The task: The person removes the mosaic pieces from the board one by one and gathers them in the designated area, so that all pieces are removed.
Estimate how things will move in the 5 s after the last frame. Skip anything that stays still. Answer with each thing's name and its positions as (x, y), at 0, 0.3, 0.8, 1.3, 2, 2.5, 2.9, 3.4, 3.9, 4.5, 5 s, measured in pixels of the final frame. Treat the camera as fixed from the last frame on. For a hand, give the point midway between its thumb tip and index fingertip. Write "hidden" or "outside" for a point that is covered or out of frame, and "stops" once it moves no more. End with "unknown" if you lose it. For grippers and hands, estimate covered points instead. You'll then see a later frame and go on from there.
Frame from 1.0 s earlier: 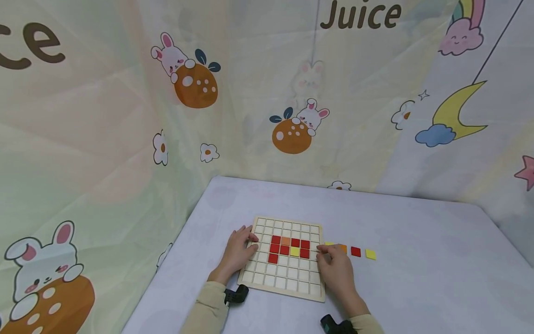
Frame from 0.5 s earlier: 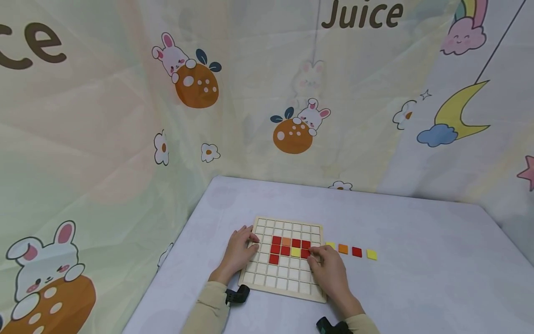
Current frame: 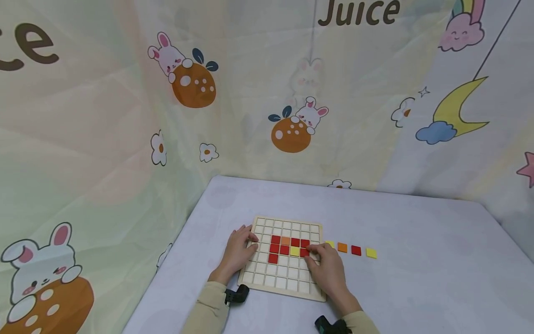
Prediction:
red mosaic tile: (304, 252) (305, 252) (304, 252) (312, 250) (328, 251) (332, 254) stops
right hand: (308, 255) (308, 255) (308, 254) (315, 250) (332, 252) (337, 254) (336, 256) (336, 258) (335, 257) (324, 253) (302, 256)

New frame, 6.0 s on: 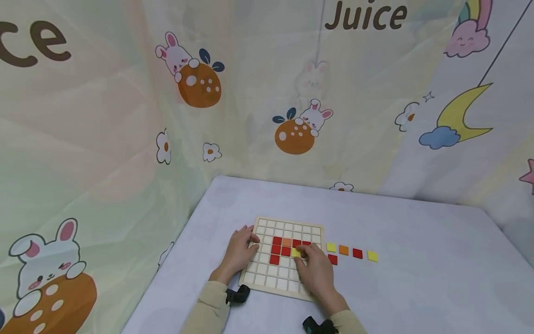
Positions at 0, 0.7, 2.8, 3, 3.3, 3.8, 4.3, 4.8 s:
yellow mosaic tile: (295, 252) (296, 253) (335, 253) (338, 255) (343, 256) (346, 259) stops
right hand: (297, 256) (297, 256) (339, 255) (343, 255) (347, 257) (351, 262) stops

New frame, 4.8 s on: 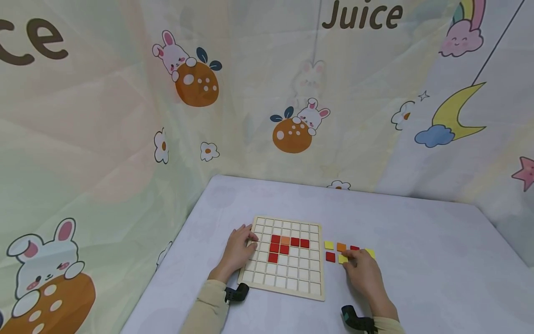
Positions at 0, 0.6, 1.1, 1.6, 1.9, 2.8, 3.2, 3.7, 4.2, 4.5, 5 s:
right hand: (348, 262) (347, 259) (326, 255) (299, 260) (288, 262) (275, 261) (275, 260) (274, 260) (273, 259) (273, 259) (279, 254)

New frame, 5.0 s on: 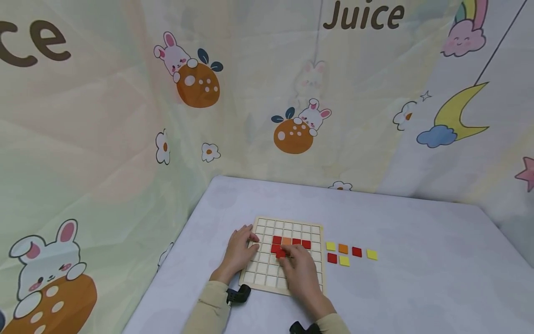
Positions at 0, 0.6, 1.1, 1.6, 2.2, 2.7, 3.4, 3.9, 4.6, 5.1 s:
red mosaic tile: (281, 253) (290, 254) (305, 259) (320, 259) (336, 257) (349, 260) (358, 264) stops
right hand: (281, 255) (291, 255) (307, 260) (322, 259) (340, 257) (354, 261) (363, 265) (364, 267) (365, 266) (363, 261)

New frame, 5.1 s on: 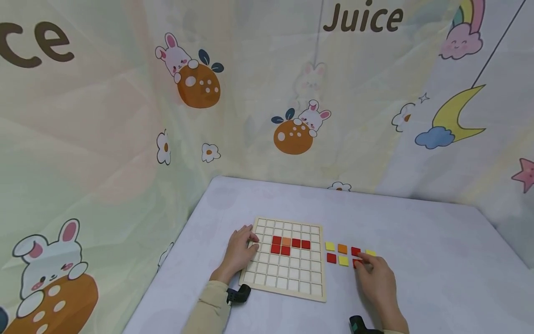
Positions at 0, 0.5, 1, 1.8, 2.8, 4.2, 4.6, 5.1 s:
red mosaic tile: (305, 244) (305, 244) (305, 244) (305, 244) (306, 245) (317, 251) (324, 256) (332, 258)
right hand: (362, 261) (344, 256) (329, 251) (307, 246) (307, 245) (318, 252) (325, 257) (334, 259)

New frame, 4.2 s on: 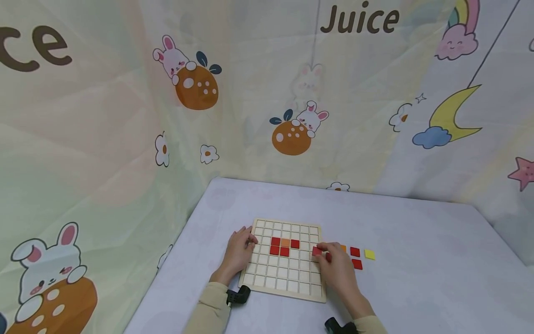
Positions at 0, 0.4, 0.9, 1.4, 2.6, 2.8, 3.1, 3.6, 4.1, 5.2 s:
red mosaic tile: (316, 251) (323, 256) (331, 258) (344, 260) (367, 264) (369, 264) stops
right hand: (317, 252) (324, 257) (333, 259) (346, 260) (371, 265) (374, 266) (377, 268) (378, 269) (378, 269) (333, 258)

